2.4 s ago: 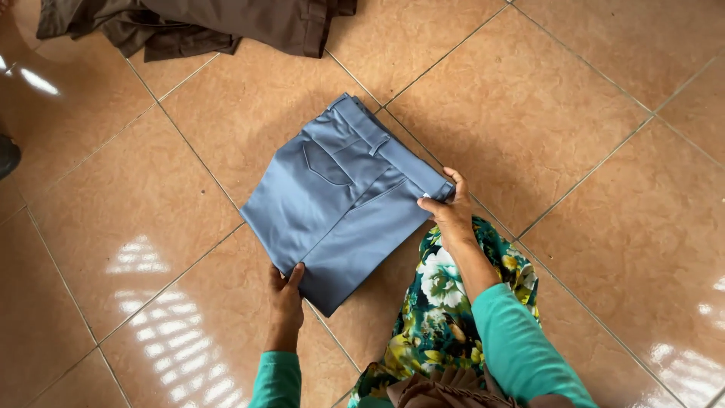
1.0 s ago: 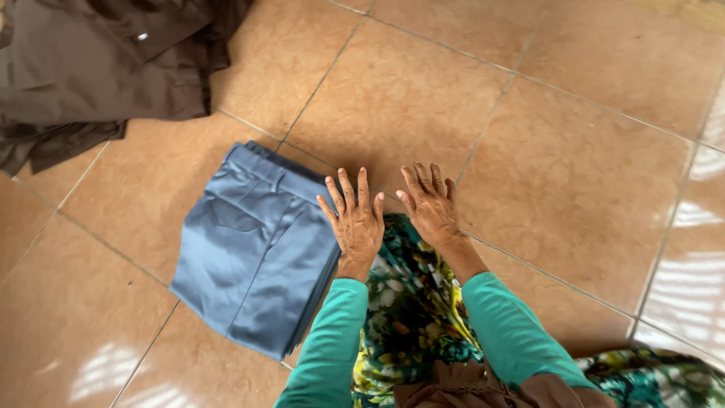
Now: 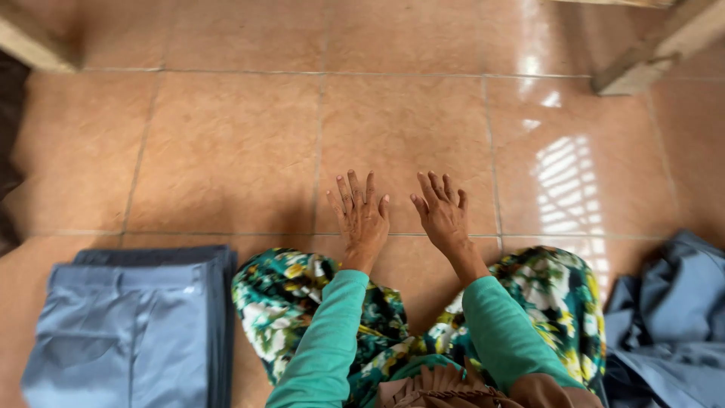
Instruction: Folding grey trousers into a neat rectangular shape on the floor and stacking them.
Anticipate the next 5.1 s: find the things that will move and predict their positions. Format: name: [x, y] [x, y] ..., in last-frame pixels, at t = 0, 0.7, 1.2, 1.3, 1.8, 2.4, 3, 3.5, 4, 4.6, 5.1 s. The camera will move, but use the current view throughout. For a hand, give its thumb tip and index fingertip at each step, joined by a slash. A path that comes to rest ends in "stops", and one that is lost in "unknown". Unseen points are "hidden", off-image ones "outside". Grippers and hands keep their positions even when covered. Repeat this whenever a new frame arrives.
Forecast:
grey trousers: [674, 334] [674, 334] [674, 334] [674, 334] outside outside outside outside outside outside [718, 373]
left hand: [386, 197]/[370, 173] [607, 246]/[618, 213] [619, 398]/[677, 382] [612, 370]/[675, 370] outside [634, 356]/[633, 342] [621, 304]/[588, 277] [624, 267]/[617, 266] [561, 250]/[543, 248] [551, 240]/[529, 240] [546, 241]/[526, 240]
right hand: [413, 198]/[421, 175] [622, 254]/[649, 241] outside outside outside outside outside outside [640, 267]/[669, 252] [625, 297]/[633, 294] [601, 273]/[601, 269]

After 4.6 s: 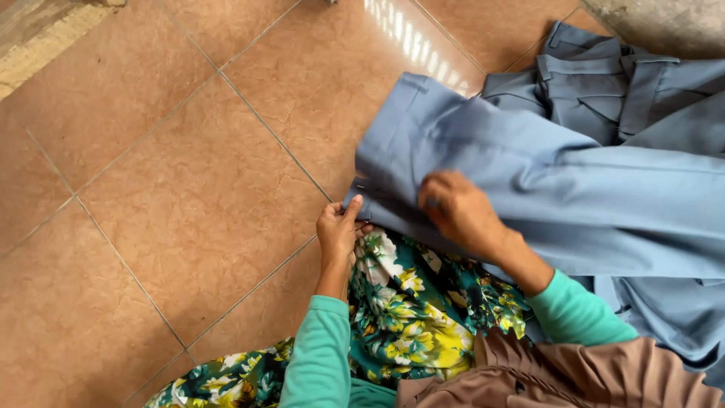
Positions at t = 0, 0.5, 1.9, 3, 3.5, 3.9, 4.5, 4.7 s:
grey trousers: [544, 187] [541, 197] [422, 150] [250, 240] [246, 250] [247, 246] [235, 253] [225, 259]
left hand: [355, 197]/[348, 206] [354, 200]/[347, 208] [246, 214]/[242, 202] [169, 346]/[186, 344] [232, 318]/[257, 314] [243, 317]/[264, 316] [236, 317]/[250, 311] [213, 315]/[251, 311]
right hand: [423, 207]/[422, 204] [409, 192]/[410, 186] [327, 173]/[316, 174] [257, 304]/[245, 287] [258, 276]/[257, 271] [253, 284]/[253, 279] [237, 305]/[243, 300] [230, 333]/[233, 327]

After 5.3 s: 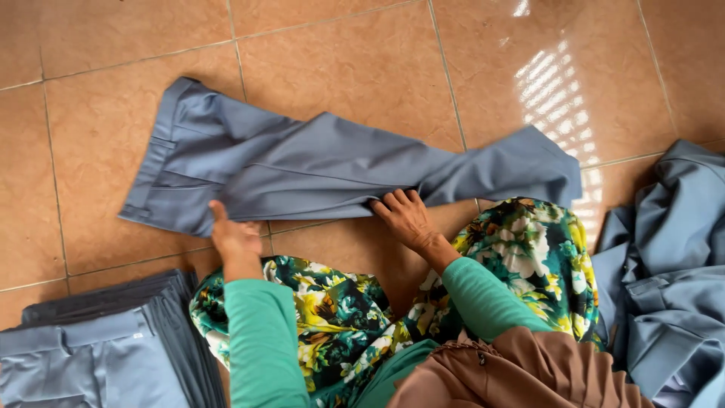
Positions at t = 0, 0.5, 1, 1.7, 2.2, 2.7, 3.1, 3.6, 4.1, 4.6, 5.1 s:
grey trousers: [340, 170] [309, 173] [288, 167] [293, 172] [291, 174] [289, 172] [290, 170] [296, 170] [297, 168] [311, 172] [357, 170]
left hand: [202, 192]/[222, 212] [302, 182]/[339, 207] [251, 166]/[277, 164] [236, 211]/[247, 223] [266, 223]/[225, 234] [315, 232]/[318, 220] [322, 234]/[323, 230] [319, 232]/[316, 232] [323, 215]/[314, 202] [337, 211]/[323, 184] [395, 202]/[383, 174]
right hand: [378, 205]/[377, 205] [371, 204]/[375, 211] [440, 191]/[434, 182] [479, 181]/[474, 182] [502, 180]/[492, 162] [477, 183]/[493, 157] [471, 181]/[491, 158] [470, 176]/[493, 163] [465, 177]/[489, 169] [457, 170]/[475, 156] [557, 139]/[546, 126]

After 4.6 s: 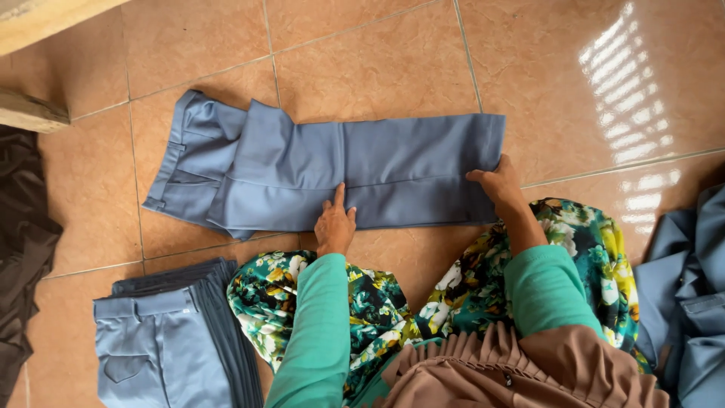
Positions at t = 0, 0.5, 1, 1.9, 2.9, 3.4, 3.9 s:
grey trousers: [328, 173] [365, 171] [425, 159] [354, 167] [371, 178] [372, 188] [371, 179]
left hand: [351, 210]/[340, 185] [404, 203]/[395, 177] [512, 189]/[507, 169] [346, 189]/[333, 174] [356, 183]/[346, 173] [296, 179]/[296, 176] [255, 131]/[257, 142]
right hand: [466, 174]/[487, 161] [557, 143]/[551, 130] [597, 141]/[586, 117] [485, 179]/[501, 150] [496, 184]/[507, 159] [443, 171]/[435, 149] [326, 160]/[318, 140]

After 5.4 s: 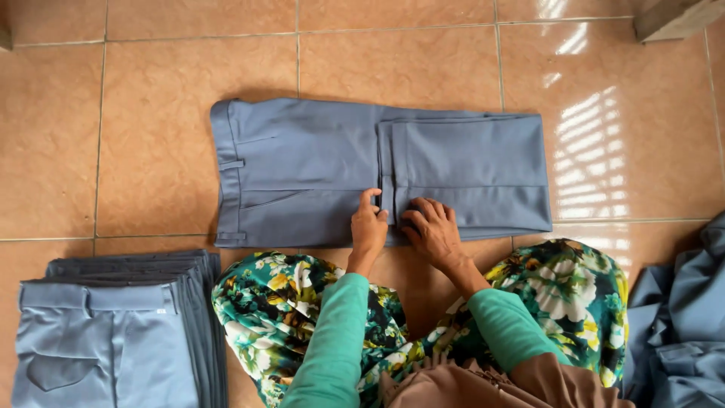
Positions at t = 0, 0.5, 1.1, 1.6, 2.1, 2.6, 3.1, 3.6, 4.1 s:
grey trousers: [379, 176] [390, 168] [383, 169] [371, 164] [430, 166] [417, 176] [392, 177] [388, 175] [395, 166]
left hand: [384, 215]/[378, 194] [387, 208]/[378, 191] [394, 194]/[390, 171] [385, 210]/[383, 192] [426, 226]/[433, 183] [350, 172]/[364, 183] [330, 195]/[315, 193] [463, 158]/[468, 148] [475, 132]/[470, 130]
right hand: [403, 229]/[405, 215] [400, 204]/[402, 199] [508, 199]/[506, 191] [524, 185]/[545, 176] [600, 169]/[583, 124] [379, 192]/[388, 145] [452, 213]/[448, 201] [462, 217]/[467, 205] [453, 208]/[459, 207]

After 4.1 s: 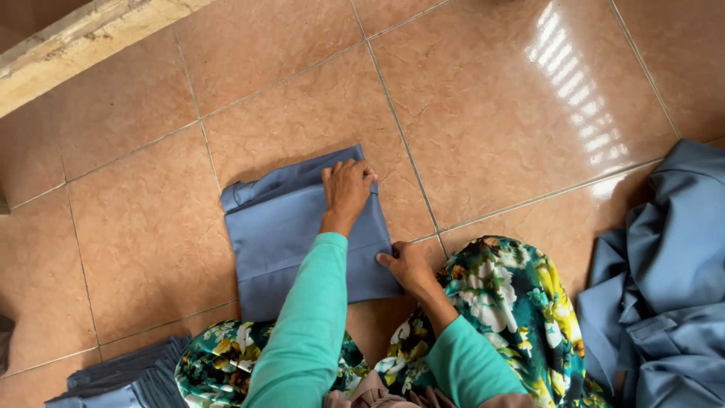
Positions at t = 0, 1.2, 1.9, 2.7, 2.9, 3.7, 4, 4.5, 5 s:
grey trousers: [306, 236] [309, 238] [302, 266] [298, 262] [312, 237] [320, 237] stops
left hand: [374, 179]/[368, 178] [262, 283]/[247, 294] [267, 311]/[267, 310] [241, 290]/[227, 266] [251, 288]/[236, 280] [272, 312]/[264, 308] [273, 310]/[268, 308] [250, 298]/[250, 297] [262, 302]/[256, 299]
right hand: [376, 257]/[387, 252] [395, 241]/[400, 231] [349, 329]/[353, 269] [367, 279]/[381, 267] [362, 287]/[387, 259] [399, 285]/[396, 271] [405, 286]/[406, 272] [402, 286]/[405, 284] [396, 279]/[411, 277]

